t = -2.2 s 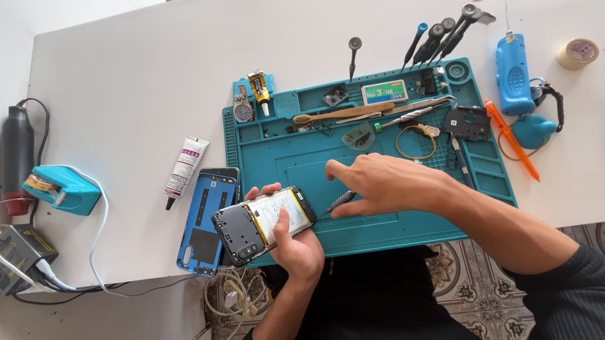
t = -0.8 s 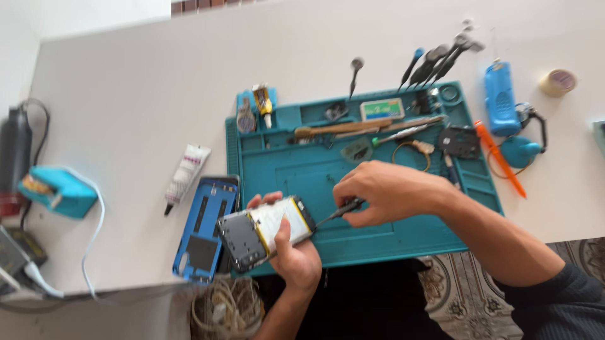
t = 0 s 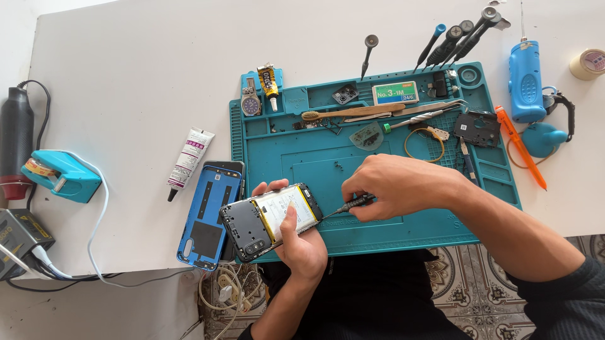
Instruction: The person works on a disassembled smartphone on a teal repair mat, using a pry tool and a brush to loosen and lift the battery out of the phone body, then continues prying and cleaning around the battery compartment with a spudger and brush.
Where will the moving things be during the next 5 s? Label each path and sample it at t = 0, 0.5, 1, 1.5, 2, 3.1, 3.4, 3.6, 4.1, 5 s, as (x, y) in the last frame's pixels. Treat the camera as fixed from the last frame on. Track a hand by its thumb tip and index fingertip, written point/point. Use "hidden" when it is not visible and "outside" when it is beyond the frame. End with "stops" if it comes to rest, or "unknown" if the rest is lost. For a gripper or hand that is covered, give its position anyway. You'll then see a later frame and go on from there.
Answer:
dark precision screwdriver with silver cap: (352, 204) (360, 196) (374, 177) (376, 178) (374, 180) (374, 179) (373, 180) (372, 178) (358, 176) (345, 202)
left hand: (291, 209)/(265, 184) (291, 209)/(263, 183) (290, 209)/(265, 184) (292, 207)/(266, 183) (291, 205)/(267, 183) (292, 206)/(268, 183) (291, 206)/(268, 183) (292, 206)/(268, 183) (270, 212)/(267, 186) (276, 211)/(263, 188)
right hand: (356, 214)/(353, 206) (366, 204)/(374, 194) (387, 190)/(356, 166) (391, 191)/(352, 171) (392, 194)/(344, 170) (393, 192)/(351, 165) (390, 193)/(347, 168) (387, 192)/(341, 165) (351, 192)/(337, 181) (344, 218)/(329, 201)

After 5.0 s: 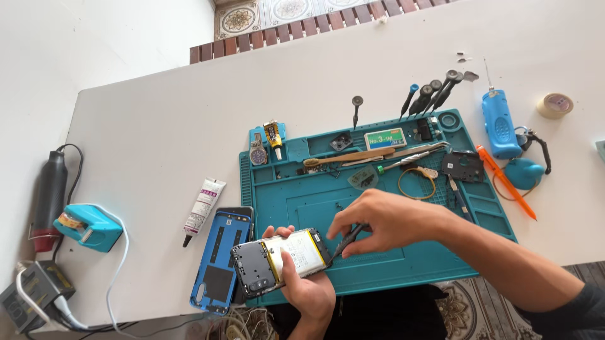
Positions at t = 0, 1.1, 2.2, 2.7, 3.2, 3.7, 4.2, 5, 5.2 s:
opened smartphone with exposed battery: (282, 262) (274, 275) (274, 275) (274, 275) (275, 274) (275, 274) (287, 262) (306, 272) (307, 273)
dark precision screwdriver with silver cap: (348, 240) (345, 244) (344, 244) (344, 246) (348, 221) (367, 228) (355, 182) (318, 211) (324, 205)
left hand: (284, 252)/(271, 230) (282, 263)/(262, 243) (285, 264)/(261, 244) (287, 264)/(264, 242) (286, 263)/(264, 240) (285, 263)/(264, 240) (284, 257)/(282, 224) (261, 299)/(299, 238) (262, 301)/(303, 239)
right hand: (348, 256)/(333, 240) (338, 265)/(341, 255) (340, 265)/(332, 227) (351, 261)/(329, 231) (354, 232)/(351, 215) (377, 239)/(346, 221) (361, 191)/(354, 176) (324, 222)/(318, 208) (327, 213)/(324, 201)

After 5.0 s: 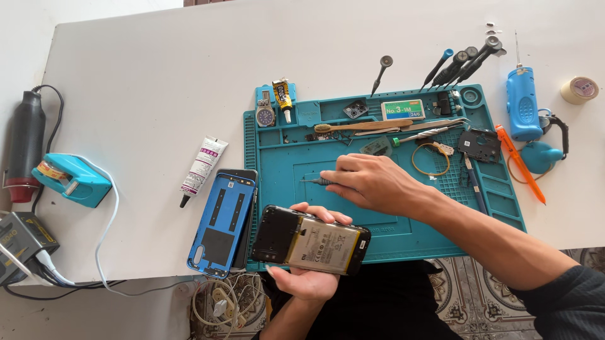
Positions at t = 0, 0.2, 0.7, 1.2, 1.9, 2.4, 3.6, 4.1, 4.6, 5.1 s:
opened smartphone with exposed battery: (311, 241) (312, 242) (316, 236) (314, 234) (342, 229) (336, 226) (352, 224) stops
dark precision screwdriver with silver cap: (324, 180) (331, 174) (370, 155) (364, 163) (376, 164) (375, 166) (379, 153) (377, 167) (373, 159) (374, 146)
left hand: (265, 264)/(305, 206) (265, 266)/(309, 207) (278, 254)/(315, 202) (282, 247)/(309, 199) (355, 259)/(294, 199) (343, 259)/(305, 187) (373, 155)/(364, 117) (366, 140)/(361, 142) (351, 145)/(355, 147) (354, 139)/(350, 138)
right hand: (330, 191)/(324, 177) (334, 183)/(331, 170) (383, 151)/(377, 147) (375, 160)/(369, 157) (387, 161)/(380, 158) (388, 162)/(379, 159) (384, 154)/(378, 150) (386, 162)/(377, 159) (382, 156)/(373, 152) (384, 143)/(378, 140)

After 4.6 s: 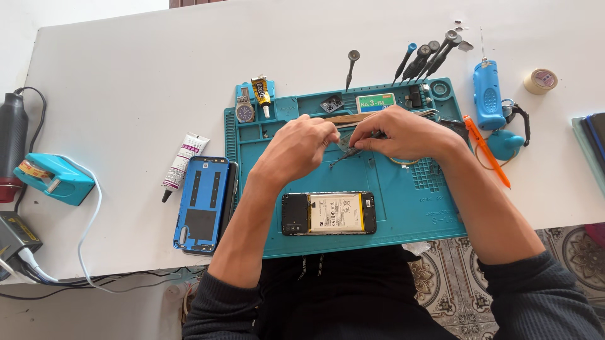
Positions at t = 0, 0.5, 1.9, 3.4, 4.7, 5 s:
dark precision screwdriver with silver cap: (351, 152) (352, 139) (432, 90) (388, 124) (471, 122) (501, 109)
black phone motherboard cover plate: (456, 127) (456, 127) (456, 127) hidden (449, 129) (469, 109)
translucent grey pry pick: (345, 143) (345, 143) (345, 143) (345, 143) (345, 143) (363, 137)
left hand: (329, 139)/(333, 140) (331, 133)/(328, 132) (337, 140)/(334, 134) (353, 163)/(347, 136) (354, 155)/(346, 138) (361, 143)/(350, 140)
right hand: (359, 148)/(350, 145) (360, 136)/(355, 133) (423, 73)/(430, 78) (376, 110)/(383, 111) (443, 132)/(459, 127) (470, 110)/(479, 112)

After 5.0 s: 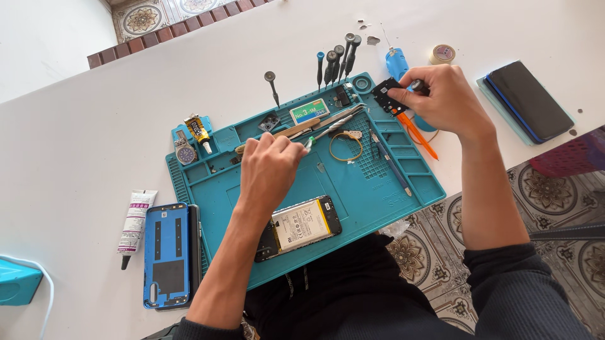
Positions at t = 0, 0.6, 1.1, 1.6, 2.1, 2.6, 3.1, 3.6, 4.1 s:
dark precision screwdriver with silver cap: (416, 88) (379, 99) (386, 99) (327, 114) (347, 93) (348, 90) (356, 78) (356, 83) (386, 103)
black phone motherboard cover plate: (389, 95) (364, 116) (351, 125) stops
translucent grey pry pick: (307, 145) (325, 162) (323, 167) stops
left hand: (307, 152)/(297, 152) (320, 160)/(321, 154) (305, 148)/(302, 143) (272, 133)/(271, 135) (280, 136)/(277, 136) (283, 139)/(280, 138) (300, 151)/(293, 144) stops
right hand: (392, 96)/(400, 95) (359, 106)/(366, 104) (367, 64)/(378, 83) (311, 90)/(318, 101) (339, 94)/(355, 96) (338, 95)/(356, 95) (341, 85)/(359, 84) (342, 89)/(363, 90) (385, 117)/(385, 112)

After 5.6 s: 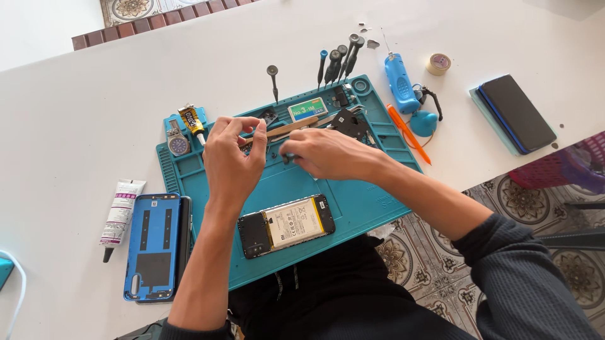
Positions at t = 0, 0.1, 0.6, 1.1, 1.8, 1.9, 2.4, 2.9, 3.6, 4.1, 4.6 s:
dark precision screwdriver with silver cap: (286, 158) (292, 165) (367, 110) (352, 104) (333, 100) (338, 95) (303, 137) (283, 129) stops
black phone motherboard cover plate: (349, 125) (349, 125) (348, 123) (325, 120) (215, 192) (212, 193) (206, 187) stops
left hand: (263, 124)/(259, 126) (263, 125)/(260, 126) (274, 131)/(270, 131) (291, 139)/(282, 135) (215, 176)/(203, 173) (212, 177)/(197, 173) (307, 150)/(299, 143) (286, 142)/(277, 145) stops
right hand: (296, 165)/(284, 153) (304, 170)/(289, 159) (355, 133)/(368, 120) (337, 116)/(342, 122) (313, 106)/(319, 106) (321, 100)/(323, 103) (313, 140)/(299, 129) (394, 139)/(392, 135) (381, 140)/(384, 137) (384, 144)/(388, 141) (385, 111)/(387, 106)

